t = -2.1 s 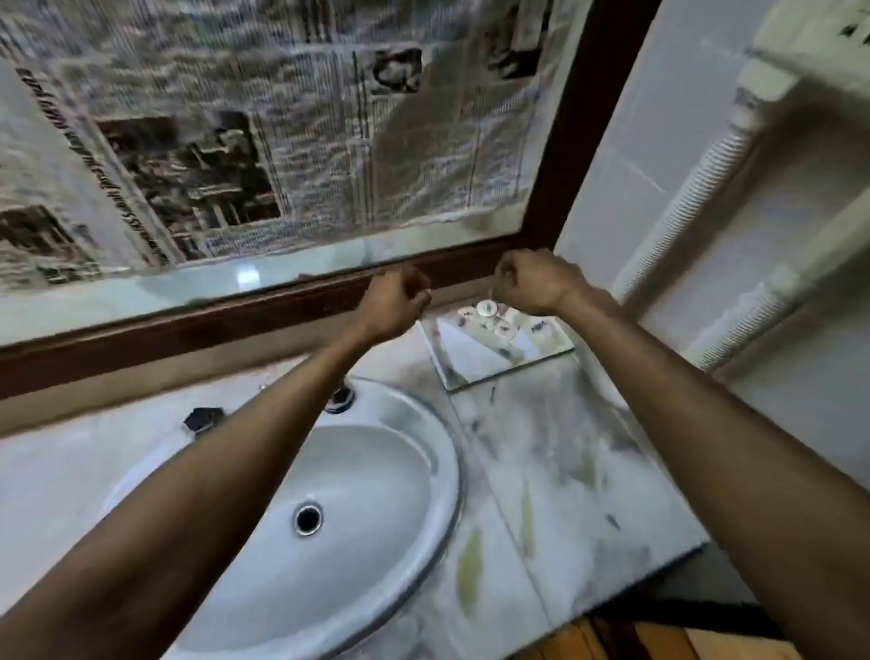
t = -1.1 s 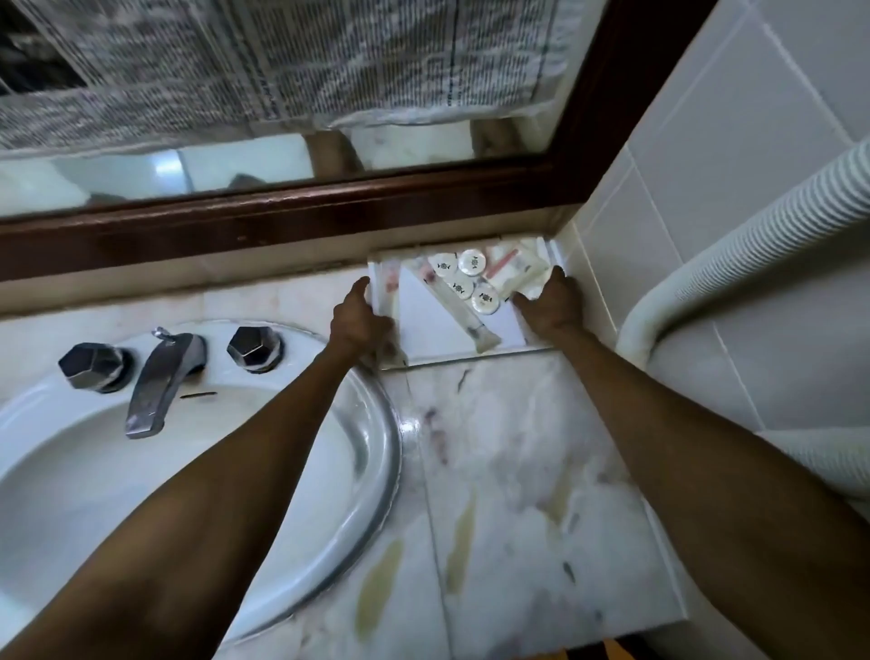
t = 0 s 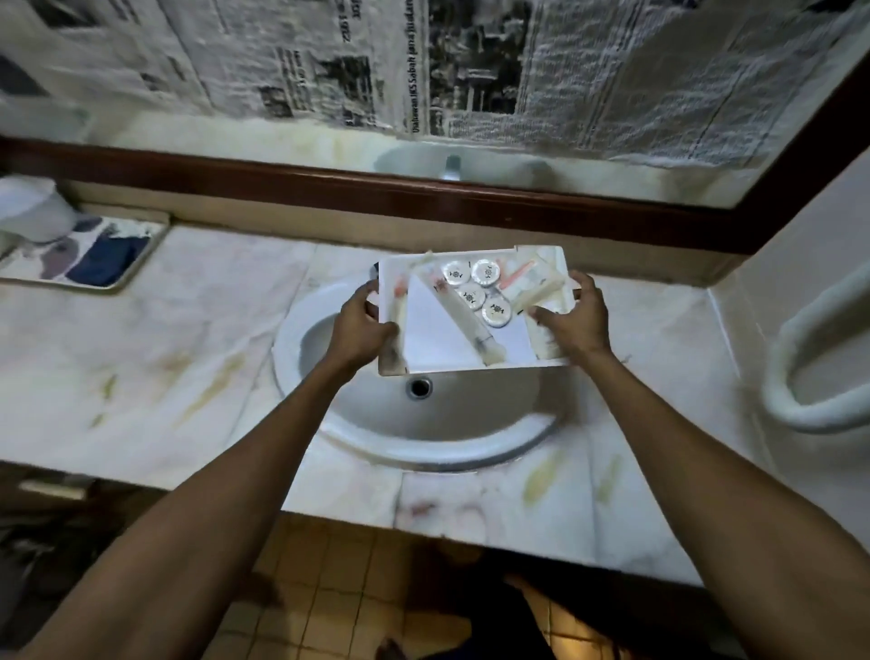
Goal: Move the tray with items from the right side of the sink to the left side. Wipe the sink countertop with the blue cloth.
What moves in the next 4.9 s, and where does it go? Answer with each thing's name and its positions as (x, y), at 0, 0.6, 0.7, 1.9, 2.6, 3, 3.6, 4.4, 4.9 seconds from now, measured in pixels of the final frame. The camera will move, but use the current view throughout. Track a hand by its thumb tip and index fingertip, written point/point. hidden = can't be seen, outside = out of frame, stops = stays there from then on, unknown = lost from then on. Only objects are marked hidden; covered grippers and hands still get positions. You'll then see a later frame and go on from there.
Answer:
white tray with toiletries: (473, 310) (200, 347) (160, 347) outside outside outside stops
blue cloth: (107, 259) (107, 259) (107, 259) (107, 259) (107, 259) (107, 259) (107, 259) (181, 231) (196, 262)
left hand: (392, 328)/(382, 284) (87, 400)/(55, 354) (44, 406)/(6, 365) outside outside outside (94, 250)/(89, 255) (161, 209)/(170, 199) (188, 262)/(207, 246)
right hand: (531, 313)/(569, 278) (260, 328)/(288, 282) (215, 323)/(243, 278) outside outside outside (177, 261)/(200, 248) (254, 255)/(279, 250) (296, 282)/(320, 279)

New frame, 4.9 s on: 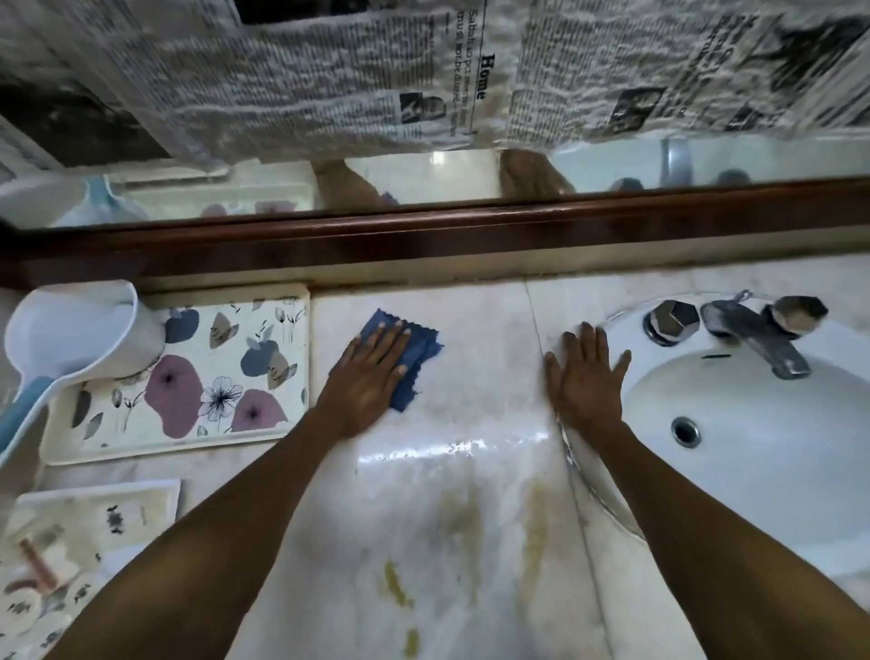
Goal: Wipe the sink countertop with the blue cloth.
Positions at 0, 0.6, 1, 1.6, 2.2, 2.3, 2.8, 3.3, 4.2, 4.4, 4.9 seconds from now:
blue cloth: (397, 357) (480, 373) (502, 328) (519, 378) (497, 395) (466, 405) (384, 428) (369, 411) (245, 637) (230, 539) (218, 625)
left hand: (397, 364)/(399, 329) (491, 393)/(506, 362) (525, 344)/(519, 311) (548, 395)/(545, 359) (522, 414)/(525, 377) (481, 426)/(490, 388) (403, 445)/(401, 403) (390, 433)/(385, 394) (265, 659)/(249, 608) (249, 557)/(226, 518) (243, 636)/(216, 592)
right hand: (556, 357)/(569, 340) (580, 352)/(573, 336) (581, 351)/(577, 333) (598, 349)/(589, 331) (581, 347)/(578, 334) (576, 347)/(573, 338) (496, 366)/(510, 343) (434, 384)/(443, 351) (313, 471)/(335, 424) (294, 492)/(318, 436) (310, 486)/(322, 439)

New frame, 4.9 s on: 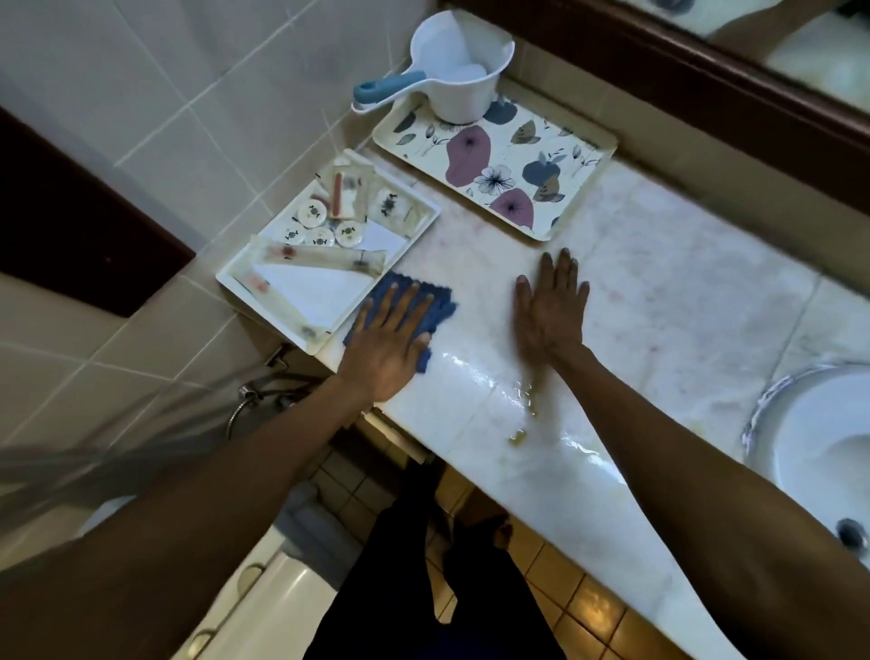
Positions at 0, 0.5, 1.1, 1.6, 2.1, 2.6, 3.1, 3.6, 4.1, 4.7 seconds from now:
blue cloth: (404, 317) (484, 422) (476, 403) (570, 447) (564, 463) (652, 421) (610, 380) (586, 457) (682, 565) (711, 504)
left hand: (422, 332)/(423, 293) (494, 450)/(516, 411) (489, 425)/(505, 386) (580, 480)/(608, 444) (577, 492)/(601, 453) (673, 446)/(684, 409) (633, 403)/(639, 362) (591, 487)/(619, 454) (683, 609)/(726, 586) (739, 538)/(749, 491)
right hand: (524, 280)/(549, 259) (655, 334)/(668, 333) (668, 368)/(682, 349) (751, 402)/(770, 380) (766, 439)/(774, 414) (838, 468)/(845, 442) (827, 478)/(832, 464) (841, 487)/(818, 474) (838, 507)/(799, 511) outside/(856, 622)

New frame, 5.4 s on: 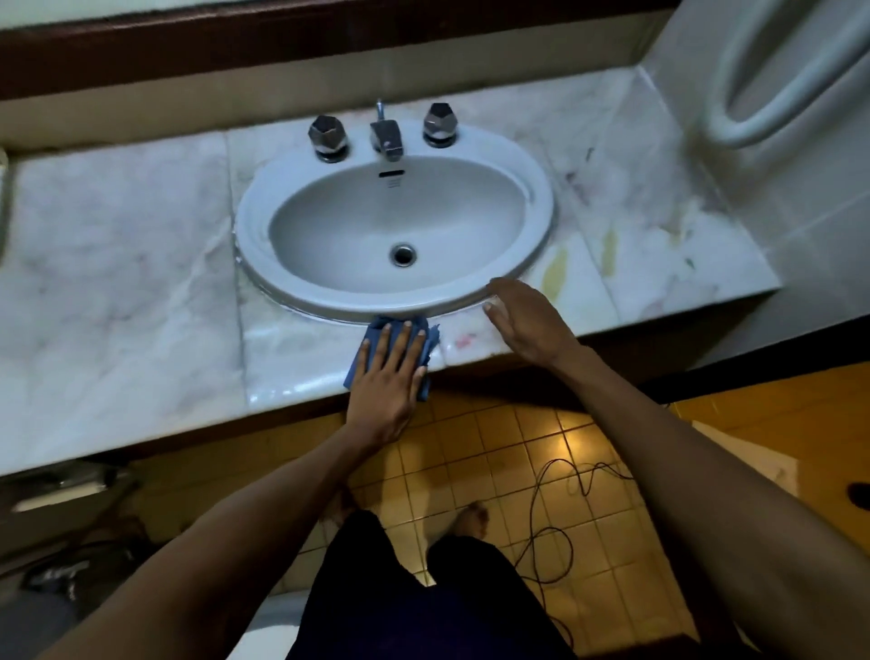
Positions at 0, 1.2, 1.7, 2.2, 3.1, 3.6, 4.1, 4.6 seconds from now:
blue cloth: (394, 354) (576, 249) (571, 256) (600, 287) (675, 209) (660, 215) (695, 239) (599, 218)
left hand: (419, 369)/(416, 331) (598, 259)/(589, 230) (590, 260)/(583, 236) (616, 303)/(618, 272) (698, 213)/(691, 194) (685, 223)/(676, 197) (714, 256)/(723, 234) (610, 230)/(612, 201)
right hand: (490, 306)/(491, 292) (706, 259)/(721, 249) (724, 251)/(737, 231) (727, 253)/(737, 235) (743, 284)/(751, 255) (745, 300)/(764, 270) (766, 306)/(761, 283) (696, 253)/(692, 242)

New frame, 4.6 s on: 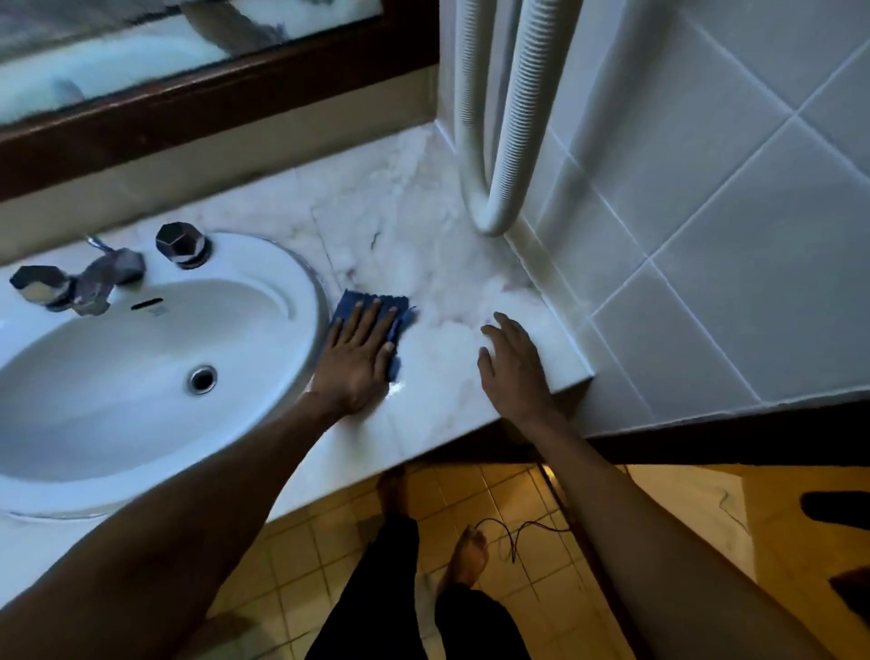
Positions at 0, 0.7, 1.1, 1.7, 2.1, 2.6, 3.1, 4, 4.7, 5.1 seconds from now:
blue cloth: (370, 331) (310, 196) (316, 192) (375, 167) (391, 149) (403, 143) (319, 186) (319, 437) (67, 582) outside
left hand: (384, 342)/(387, 305) (328, 194)/(314, 172) (338, 190)/(321, 168) (398, 176)/(398, 152) (408, 159)/(414, 136) (418, 151)/(426, 129) (342, 189)/(339, 164) (338, 453)/(341, 410) (87, 593)/(81, 544) outside
right hand: (488, 354)/(489, 336) (426, 250)/(446, 227) (424, 242)/(442, 214) (420, 241)/(442, 211) (426, 239)/(441, 210) (425, 239)/(442, 211) (424, 242)/(442, 217) (428, 340)/(446, 314) (126, 474)/(150, 473) outside/(13, 486)

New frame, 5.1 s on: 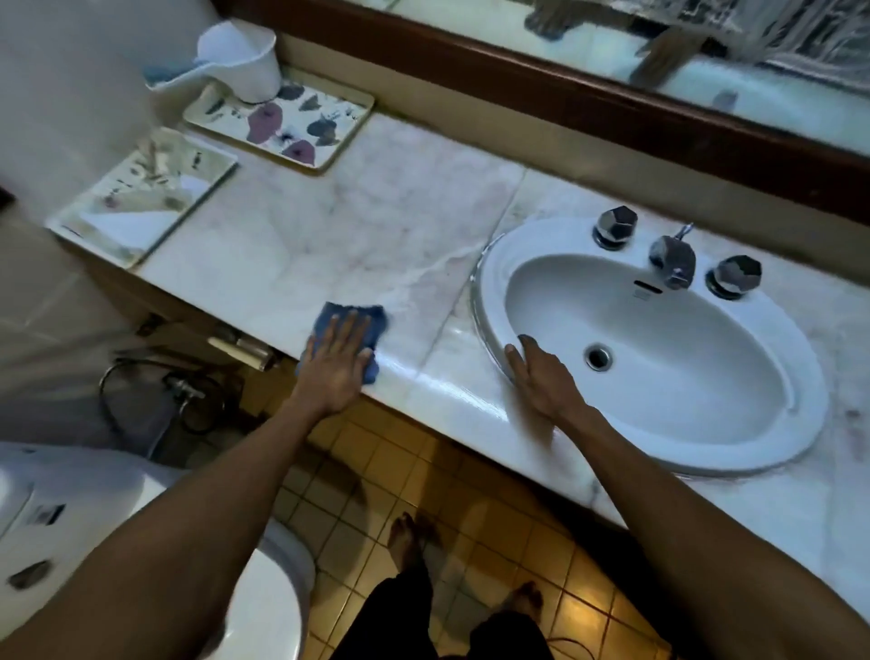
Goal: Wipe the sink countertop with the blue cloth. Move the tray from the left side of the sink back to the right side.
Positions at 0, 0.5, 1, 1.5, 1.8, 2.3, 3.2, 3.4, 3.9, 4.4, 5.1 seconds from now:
white tray with toiletries: (141, 197) (141, 197) (141, 197) (141, 197) (141, 197) (141, 197) (174, 213) (224, 227) (420, 308) (699, 384) outside
blue cloth: (344, 340) (353, 326) (406, 263) (362, 196) (364, 198) (364, 198) (364, 198) (364, 198) (364, 198) (364, 198) hidden
left hand: (365, 351)/(362, 318) (367, 342)/(379, 312) (422, 276)/(428, 252) (381, 200)/(383, 187) (321, 164)/(327, 164) (92, 202)/(74, 198) (117, 248)/(70, 217) (164, 253)/(127, 214) (342, 312)/(320, 250) (602, 343)/(602, 269) outside/(855, 251)
right hand: (510, 347)/(516, 343) (479, 310)/(501, 285) (476, 234)/(503, 219) (462, 210)/(489, 198) (418, 157)/(423, 171) (235, 122)/(246, 138) (230, 204)/(255, 163) (285, 225)/(311, 181) (489, 332)/(535, 283) (771, 453)/(857, 429) outside

